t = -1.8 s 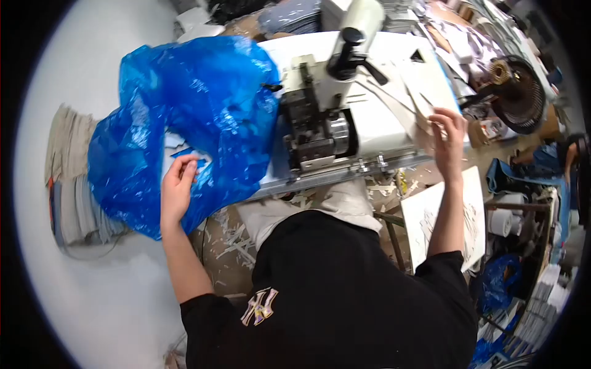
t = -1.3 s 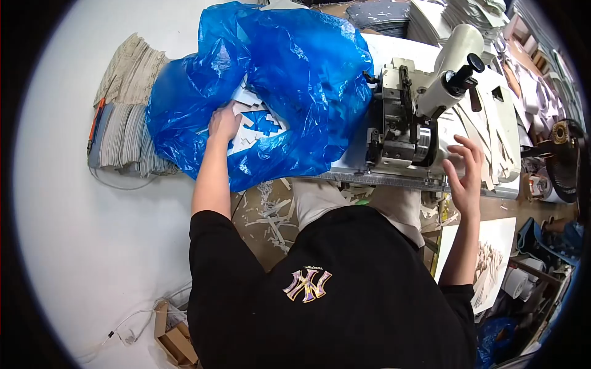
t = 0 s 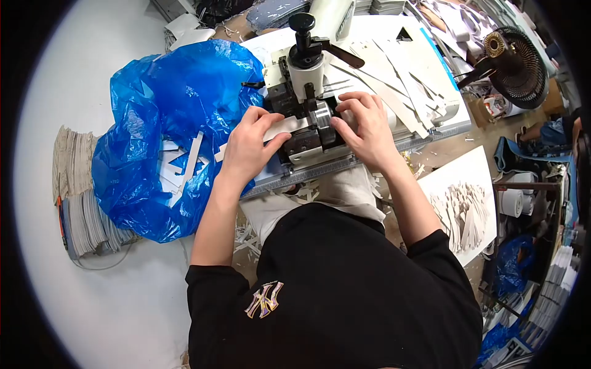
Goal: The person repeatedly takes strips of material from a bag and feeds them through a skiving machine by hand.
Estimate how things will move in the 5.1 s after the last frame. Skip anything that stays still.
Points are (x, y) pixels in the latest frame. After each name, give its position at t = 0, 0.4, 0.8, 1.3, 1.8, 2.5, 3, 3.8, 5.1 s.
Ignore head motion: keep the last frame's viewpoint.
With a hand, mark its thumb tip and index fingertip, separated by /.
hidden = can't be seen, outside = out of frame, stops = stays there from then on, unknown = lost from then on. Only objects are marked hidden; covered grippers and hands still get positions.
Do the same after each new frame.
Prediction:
cream material strip: (266, 135) (318, 113) (372, 103) (403, 72) hidden hidden hidden hidden hidden
cream material strip: (189, 166) (189, 166) (189, 166) (192, 155) (223, 148) (339, 104) (394, 76) hidden hidden
cream material strip: hidden hidden hidden hidden hidden hidden hidden (172, 178) (382, 87)
left hand: (288, 136)/(280, 120) (299, 132)/(293, 114) (297, 133)/(290, 118) (197, 156)/(186, 144) (240, 146)/(230, 126) (298, 130)/(291, 114) (171, 164)/(173, 160) (161, 180)/(161, 174) (275, 127)/(268, 115)
right hand: (337, 120)/(342, 111) (353, 103)/(359, 103) (427, 100)/(430, 105) (442, 94)/(448, 96) (360, 111)/(365, 101) (381, 100)/(384, 98) (433, 90)/(452, 87) (417, 102)/(432, 90) (422, 95)/(420, 96)

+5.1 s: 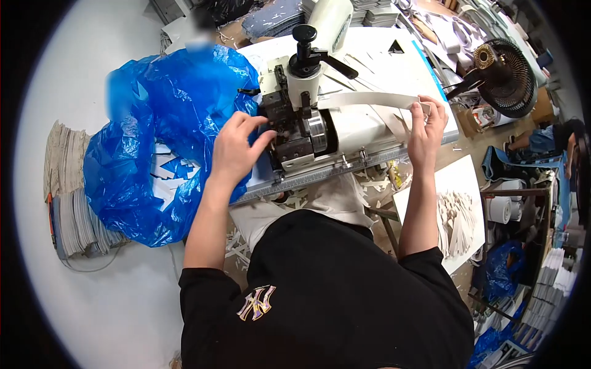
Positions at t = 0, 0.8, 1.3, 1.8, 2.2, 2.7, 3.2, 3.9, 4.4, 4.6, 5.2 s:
cream material strip: (374, 98) (369, 86) hidden hidden hidden hidden hidden hidden hidden hidden hidden
cream material strip: hidden (161, 177) (195, 153) (209, 165) (271, 159) (266, 140) (356, 112) (391, 92) hidden hidden hidden
cream material strip: hidden hidden hidden hidden (199, 162) (199, 162) (199, 162) (194, 159) (280, 162) (284, 159) (261, 139)
left hand: (270, 133)/(263, 121) (161, 184)/(162, 177) (192, 145)/(191, 143) (221, 158)/(217, 141) (287, 170)/(281, 147) (279, 144)/(273, 127) (285, 139)/(280, 125) (211, 151)/(206, 134) (286, 176)/(280, 140) (287, 172)/(281, 145) (279, 145)/(273, 129)
right hand: (411, 106)/(410, 106) (362, 116)/(372, 95) (349, 119)/(356, 108) (283, 168)/(283, 154) (310, 147)/(312, 148) (329, 120)/(332, 119) (393, 99)/(397, 104) (408, 101)/(413, 96) (312, 147)/(314, 149) (317, 142)/(319, 144) (330, 123)/(336, 116)

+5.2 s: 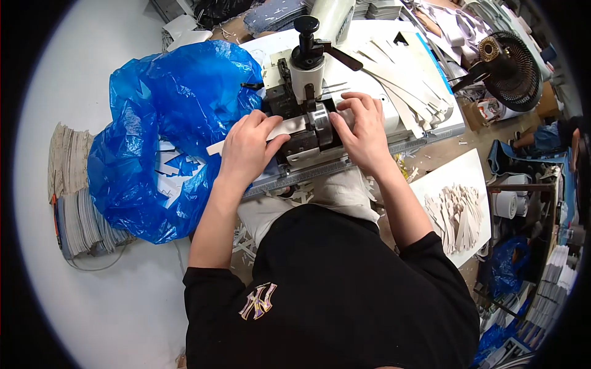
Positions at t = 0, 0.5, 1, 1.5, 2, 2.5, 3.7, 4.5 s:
cream material strip: (266, 133) (394, 93) (289, 152) (278, 130) (400, 74) (381, 76) hidden hidden
cream material strip: hidden hidden hidden hidden hidden hidden (320, 113) (399, 74)
left hand: (284, 138)/(277, 123) (282, 127)/(276, 118) (285, 146)/(304, 141) (280, 140)/(275, 119) (240, 132)/(236, 121) (164, 174)/(168, 165) (298, 129)/(291, 116) (168, 179)/(167, 171)
right hand: (335, 116)/(341, 108) (414, 99)/(415, 105) (311, 222)/(312, 203) (333, 118)/(339, 110) (436, 81)/(436, 82) (398, 99)/(407, 86) (344, 104)/(349, 95) (437, 82)/(435, 81)

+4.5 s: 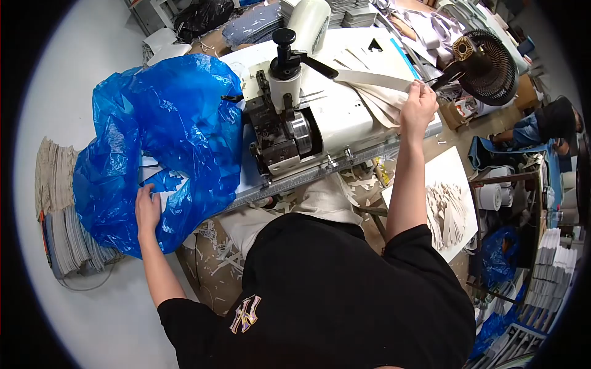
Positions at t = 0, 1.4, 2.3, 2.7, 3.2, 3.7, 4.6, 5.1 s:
cream material strip: (374, 79) (358, 84) hidden hidden hidden hidden hidden hidden
cream material strip: hidden hidden (243, 151) (301, 125) (321, 151) (245, 152) (355, 91) (359, 88)
left hand: (153, 195)/(151, 186) (160, 187)/(157, 179) (269, 147)/(261, 131) (283, 139)/(276, 126) (281, 153)/(307, 156) (256, 157)/(248, 142) (246, 143)/(239, 128) (160, 176)/(158, 164)
right hand: (411, 84)/(410, 84) (379, 107)/(386, 97) (321, 130)/(325, 114) (316, 117)/(323, 107) (343, 186)/(354, 183) (319, 163)/(324, 151) (397, 88)/(403, 93) (391, 99)/(400, 102)

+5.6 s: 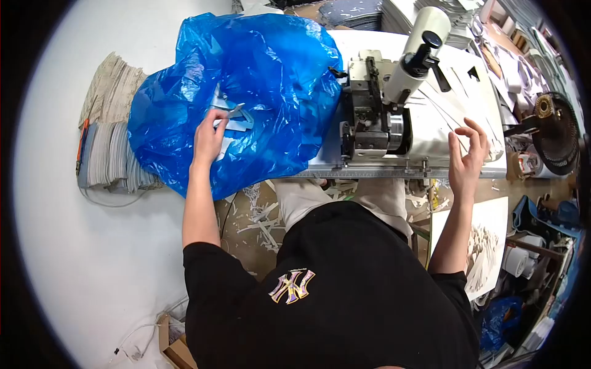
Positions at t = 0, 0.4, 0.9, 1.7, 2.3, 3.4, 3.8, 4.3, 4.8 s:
cream material strip: (224, 118) (338, 124) (387, 121) (464, 114) hidden hidden hidden hidden hidden
cream material strip: hidden hidden hidden hidden (259, 112) (438, 154) (401, 183) (354, 201) hidden
left hand: (225, 121)/(224, 117) (350, 132)/(347, 114) (372, 132)/(369, 114) (228, 125)/(233, 115) (263, 114)/(261, 107) (400, 156)/(402, 154) (377, 195)/(380, 197) (315, 195)/(321, 189) (225, 212)/(229, 209)
right hand: (450, 132)/(455, 131) (414, 133)/(420, 129) (420, 123)/(425, 125) (488, 138)/(499, 140) (440, 132)/(444, 123) (450, 186)/(450, 187) (402, 199)/(406, 186) (375, 211)/(379, 208) (391, 174)/(397, 164)

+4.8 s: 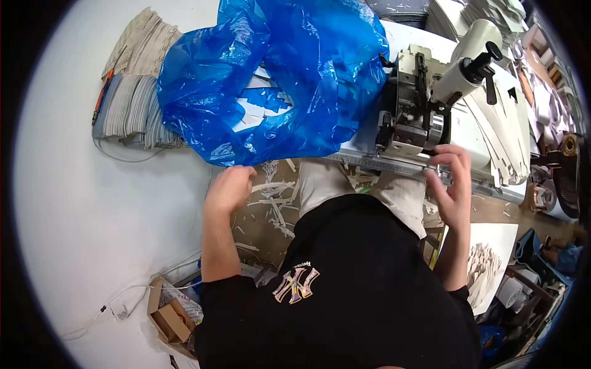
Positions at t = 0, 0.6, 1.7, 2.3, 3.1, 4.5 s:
cream material strip: hidden (253, 110) (270, 107) (246, 100) (389, 111) (455, 123)
left hand: (246, 181)/(250, 179) (251, 109)/(251, 102) (272, 92)/(267, 89) (280, 86)/(282, 70) (402, 120)/(409, 104) (411, 124)/(412, 108)
right hand: (427, 172)/(434, 164) (462, 154)/(461, 149) (460, 156)/(461, 151) (459, 158)/(460, 153) (447, 129)/(452, 126) (494, 140)/(496, 144)

